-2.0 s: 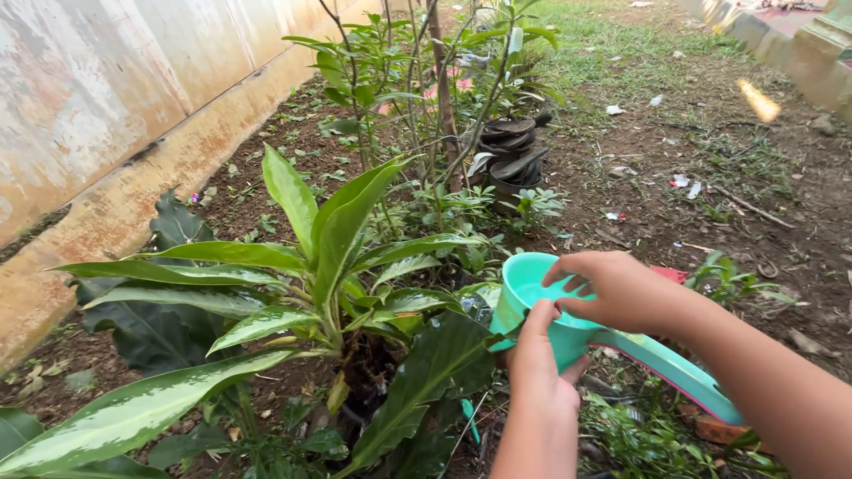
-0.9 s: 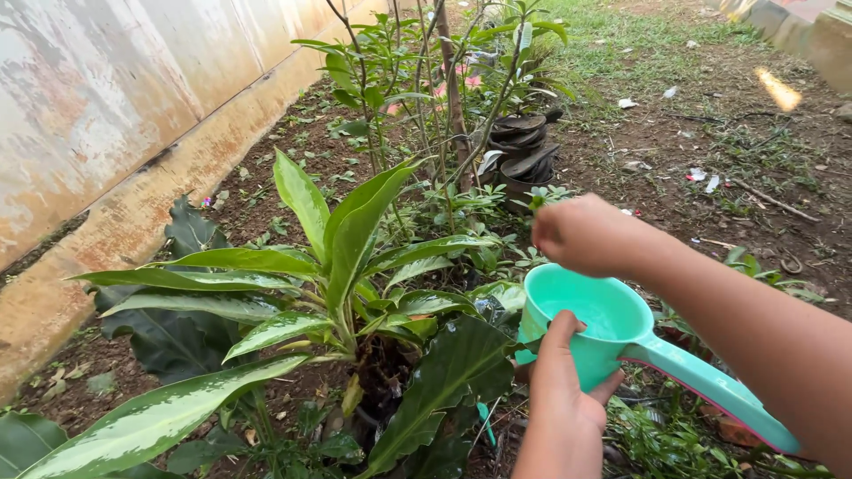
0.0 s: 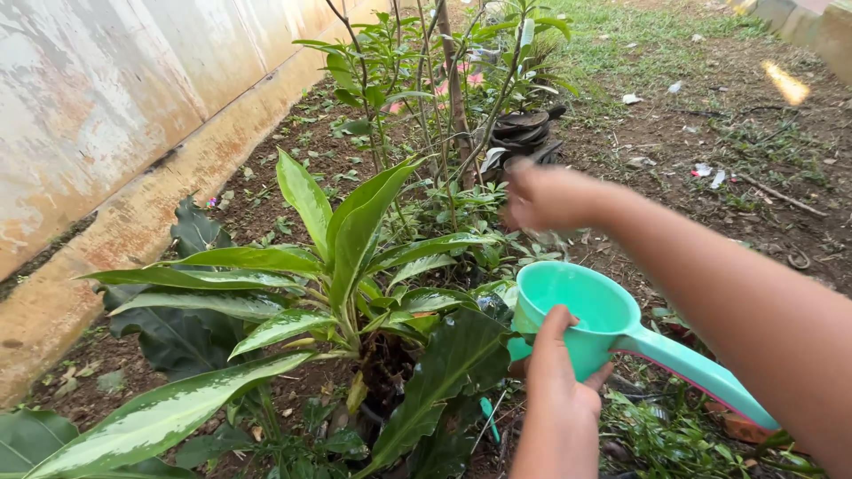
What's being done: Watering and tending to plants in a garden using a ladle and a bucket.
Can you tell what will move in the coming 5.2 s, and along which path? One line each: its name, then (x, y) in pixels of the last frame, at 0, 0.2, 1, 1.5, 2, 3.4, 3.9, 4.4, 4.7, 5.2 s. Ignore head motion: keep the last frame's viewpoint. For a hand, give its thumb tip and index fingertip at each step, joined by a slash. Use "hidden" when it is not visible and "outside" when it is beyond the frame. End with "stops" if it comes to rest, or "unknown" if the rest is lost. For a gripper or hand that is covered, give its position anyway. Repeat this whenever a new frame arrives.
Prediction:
teal plastic water ladle: (586, 325) (595, 326) (595, 342) (590, 318) (582, 310) (583, 312) (585, 326) stops
right hand: (515, 220)/(526, 205) (497, 161)/(494, 139) (595, 335)/(563, 331) (500, 161)/(495, 118) (574, 291)/(571, 278) (557, 277)/(556, 275) (574, 320)/(567, 315) (526, 170)/(526, 154) (560, 281)/(551, 275) (576, 295)/(575, 289)

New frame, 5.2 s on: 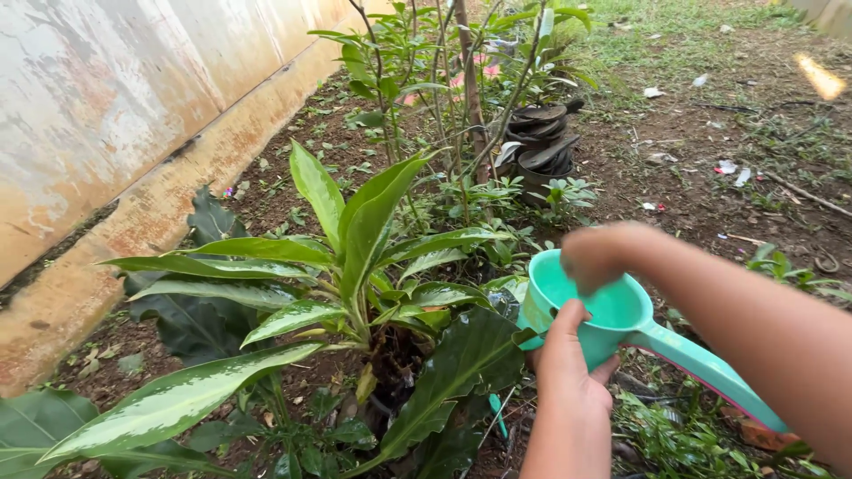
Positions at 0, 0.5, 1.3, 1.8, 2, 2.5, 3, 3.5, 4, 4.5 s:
teal plastic water ladle: (599, 314) (603, 311) (602, 317) (609, 313) (611, 315) (598, 310) (612, 301) (614, 274) (626, 282) (628, 292)
left hand: (584, 309)/(574, 307) (591, 309)/(579, 304) (589, 312)/(579, 304) (597, 311)/(584, 300) (593, 308)/(584, 303) (584, 305)/(587, 314) (592, 297)/(590, 304) (598, 277)/(562, 278) (612, 282)/(596, 276) (612, 301)/(553, 302)
right hand: (590, 289)/(588, 284) (519, 160)/(513, 150) (572, 293)/(590, 295) (515, 141)/(516, 131) (566, 267)/(560, 249) (644, 334)/(623, 309) (656, 320)/(649, 312) (700, 314)/(695, 300) (723, 308)/(720, 332) (742, 336)/(723, 338)

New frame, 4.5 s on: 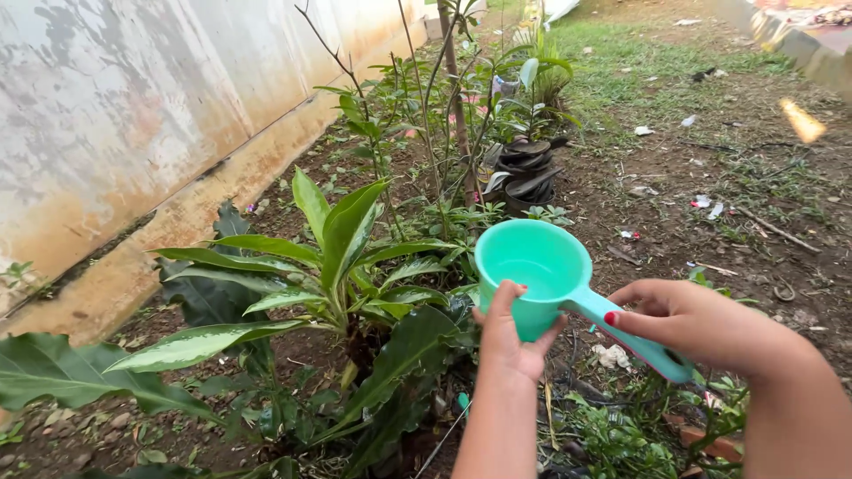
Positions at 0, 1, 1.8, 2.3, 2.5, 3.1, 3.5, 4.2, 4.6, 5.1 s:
teal plastic water ladle: (538, 282) (517, 307) (513, 305) (513, 313) (513, 316) (515, 315) (505, 306) (520, 302) (518, 307) (526, 308)
left hand: (521, 287)/(491, 292) (508, 313)/(514, 313) (507, 313)/(477, 315) (497, 312)/(483, 312) (500, 317)/(502, 306) (500, 314)/(478, 318) (509, 314)/(468, 317) (503, 304)/(510, 306) (514, 301)/(519, 303) (515, 303)/(518, 312)
right hand: (607, 314)/(605, 320) (542, 279)/(546, 286) (531, 291)/(528, 292) (558, 253)/(555, 250) (579, 261)/(563, 256) (526, 272)/(521, 275) (519, 331)/(513, 328) (485, 188)/(480, 184) (525, 318)/(505, 311) (458, 138)/(449, 140)

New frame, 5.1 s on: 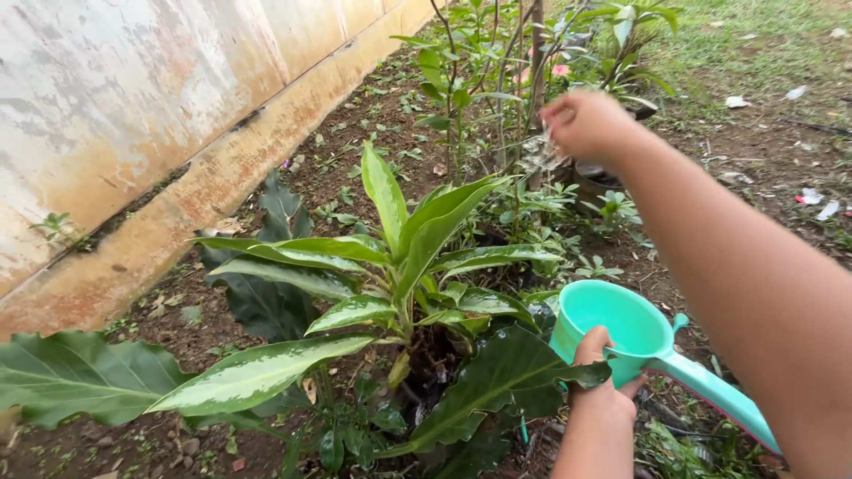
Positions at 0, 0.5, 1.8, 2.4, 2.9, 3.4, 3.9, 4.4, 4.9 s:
right hand: (558, 123)/(544, 125) (591, 280)/(587, 274) (591, 279)/(589, 284) (567, 231)/(579, 242) (554, 136)/(542, 133) (610, 346)/(593, 339) (541, 142)/(529, 147) (601, 288)/(590, 284) (577, 299)/(595, 306)

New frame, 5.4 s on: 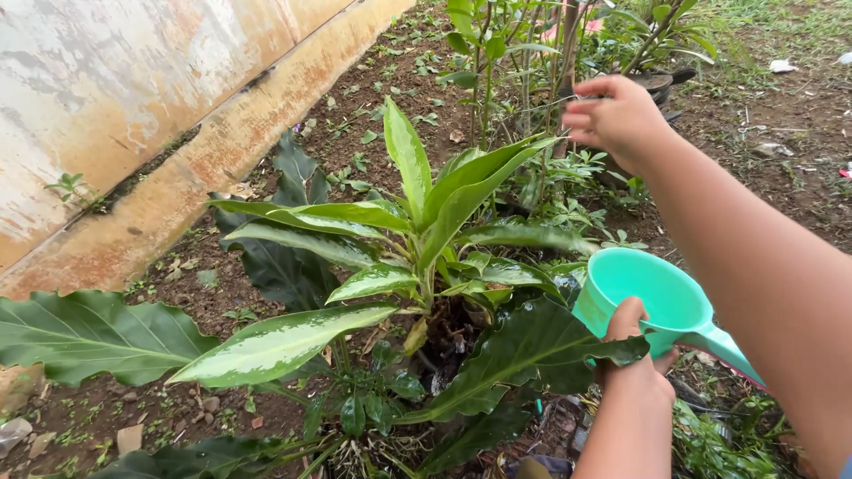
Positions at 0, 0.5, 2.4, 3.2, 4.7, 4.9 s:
teal plastic water ladle: (650, 307) (651, 313) (671, 326) (673, 314) (700, 325) (675, 318)
left hand: (645, 310)/(638, 307) (646, 306)/(629, 303) (667, 320)/(601, 314) (664, 315)/(630, 316) (696, 326)/(604, 329) (695, 328)/(599, 328)
right hand: (586, 107)/(580, 91) (634, 307)/(610, 297) (623, 294)/(637, 302) (632, 229)/(640, 239) (671, 302)/(655, 294) (647, 337)/(651, 343)

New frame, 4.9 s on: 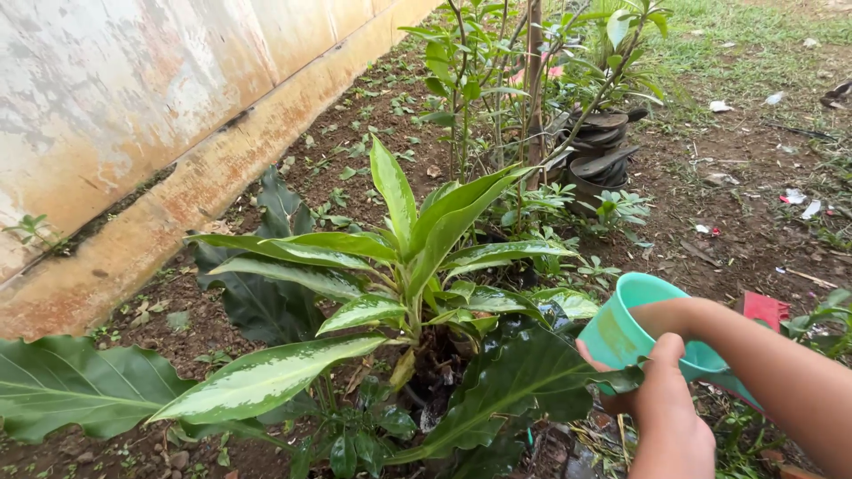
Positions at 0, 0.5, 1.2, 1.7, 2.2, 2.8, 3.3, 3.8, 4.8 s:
teal plastic water ladle: (650, 333) (652, 333) (651, 325) (665, 330) (689, 302) (690, 295) (598, 337) (610, 329) (596, 308)
left hand: (668, 341)/(581, 347) (647, 327)/(612, 369) (645, 329)/(572, 338) (639, 329)/(583, 326) (645, 296)/(595, 303) (707, 297)/(679, 274) (572, 318)/(554, 320) (444, 248)/(434, 255) (509, 375)/(514, 381)
right hand: (626, 353)/(630, 359) (551, 171)/(544, 159) (701, 341)/(712, 302) (708, 360)/(702, 385) (698, 358)/(671, 364) (670, 385)/(670, 392) (607, 412)/(610, 420) (621, 390)/(603, 386) (605, 395)/(564, 373)

